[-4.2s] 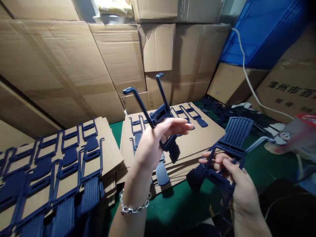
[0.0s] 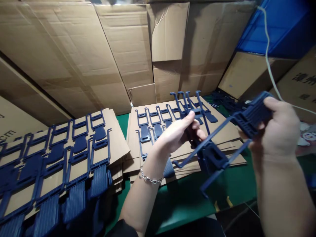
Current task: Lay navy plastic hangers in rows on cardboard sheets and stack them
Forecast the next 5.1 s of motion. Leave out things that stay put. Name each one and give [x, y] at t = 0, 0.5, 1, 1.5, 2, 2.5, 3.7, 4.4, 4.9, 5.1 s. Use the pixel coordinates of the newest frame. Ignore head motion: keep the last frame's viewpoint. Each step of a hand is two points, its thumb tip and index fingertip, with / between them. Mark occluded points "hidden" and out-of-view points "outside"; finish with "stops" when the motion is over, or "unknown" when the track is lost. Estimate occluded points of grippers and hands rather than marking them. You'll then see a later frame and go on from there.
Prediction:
navy plastic hanger: [230, 135] [226, 151] [192, 152] [184, 152] [184, 152] [183, 149] stops
navy plastic hanger: [193, 125] [128, 106] [140, 113] [139, 114] [144, 114] stops
navy plastic hanger: [190, 125] [128, 109] [138, 115] [137, 116] [142, 116] [143, 116] stops
left hand: [193, 109]/[194, 129] [113, 98]/[127, 109] [117, 106]/[125, 112] [121, 108]/[126, 113] [127, 108]/[132, 112] [133, 107]/[134, 111] [131, 108]/[133, 112] [131, 108]/[133, 112] [133, 108]/[135, 112] [134, 109]/[135, 112]
right hand: [263, 100]/[264, 112] [238, 166]/[252, 163] [191, 171]/[200, 169] [183, 172]/[187, 169] [182, 173]/[189, 169] [184, 169]/[190, 161] [186, 168]/[189, 161] [185, 167]/[188, 159] [182, 169]/[184, 160] [183, 169]/[185, 161]

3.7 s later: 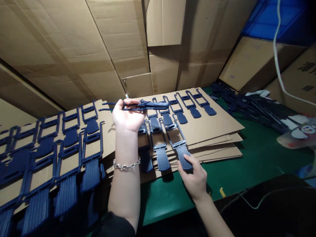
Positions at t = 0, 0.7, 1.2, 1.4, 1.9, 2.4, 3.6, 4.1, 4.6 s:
navy plastic hanger: [137, 105] [137, 106] [139, 106] [139, 106] [141, 107] [144, 105] [210, 135] [200, 144] [199, 142]
navy plastic hanger: [135, 107] [135, 108] [137, 108] [138, 108] [139, 109] [142, 108] [136, 106] [130, 105] [129, 105]
left hand: [122, 100]/[124, 104] [122, 100]/[124, 104] [125, 100]/[127, 104] [125, 100]/[127, 104] [128, 100]/[129, 104] [132, 96]/[133, 101] [124, 90]/[141, 89] [117, 92]/[130, 91] [116, 89]/[129, 91]
right hand: [181, 162]/[184, 155] [180, 161]/[183, 153] [177, 163]/[180, 154] [178, 163]/[180, 154] [178, 165]/[181, 156] [178, 165]/[187, 150] [221, 156]/[221, 167] [214, 162]/[216, 175] [211, 159]/[210, 172]

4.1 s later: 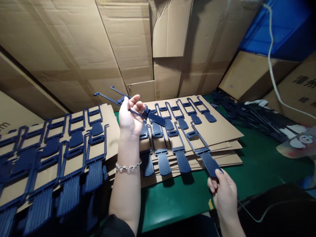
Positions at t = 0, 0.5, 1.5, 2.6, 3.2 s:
navy plastic hanger: [201, 149] [200, 147] [192, 143] stops
navy plastic hanger: [136, 110] [135, 110] [140, 109] [150, 111] [164, 118]
left hand: [125, 97]/[137, 97] [124, 95]/[137, 97] [129, 93]/[143, 98] [143, 94]/[156, 100] [158, 97]/[169, 110]
right hand: [215, 168]/[217, 182] [211, 165]/[211, 178] [202, 160]/[200, 171] [202, 161]/[200, 171] [203, 162]/[212, 181]

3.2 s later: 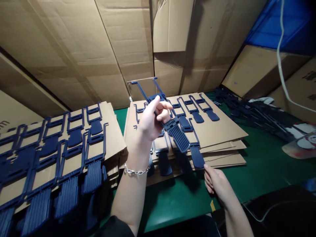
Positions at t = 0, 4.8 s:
navy plastic hanger: [165, 117] [211, 141]
right hand: [206, 163]/[214, 182] [223, 124]/[219, 120]

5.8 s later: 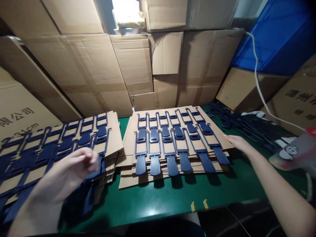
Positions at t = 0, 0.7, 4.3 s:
navy plastic hanger: [169, 152] [181, 158] [37, 175]
navy plastic hanger: [182, 150] [195, 157] [60, 167]
navy plastic hanger: [200, 149] [215, 158] [80, 158]
navy plastic hanger: [214, 144] [232, 155] [101, 149]
flat brown cardboard sheet: [175, 135] [187, 137] [61, 149]
right hand: [223, 136]/[222, 140] [240, 148]/[237, 148] [143, 146]/[148, 136]

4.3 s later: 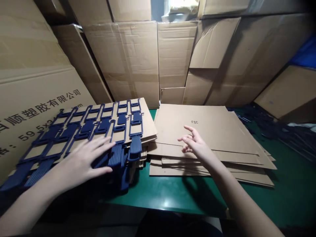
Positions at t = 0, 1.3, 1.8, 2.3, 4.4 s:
right hand: [182, 137]/[184, 128] [240, 192]/[239, 186] [245, 192]/[246, 184] unknown

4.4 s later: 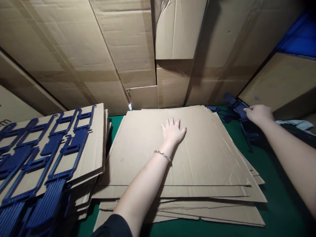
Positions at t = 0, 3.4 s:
bunch of navy plastic hangers: [243, 117] [169, 132]
left hand: [186, 127]/[181, 120] [168, 114]/[171, 116]
right hand: [243, 108]/[247, 110] [193, 124]/[196, 116]

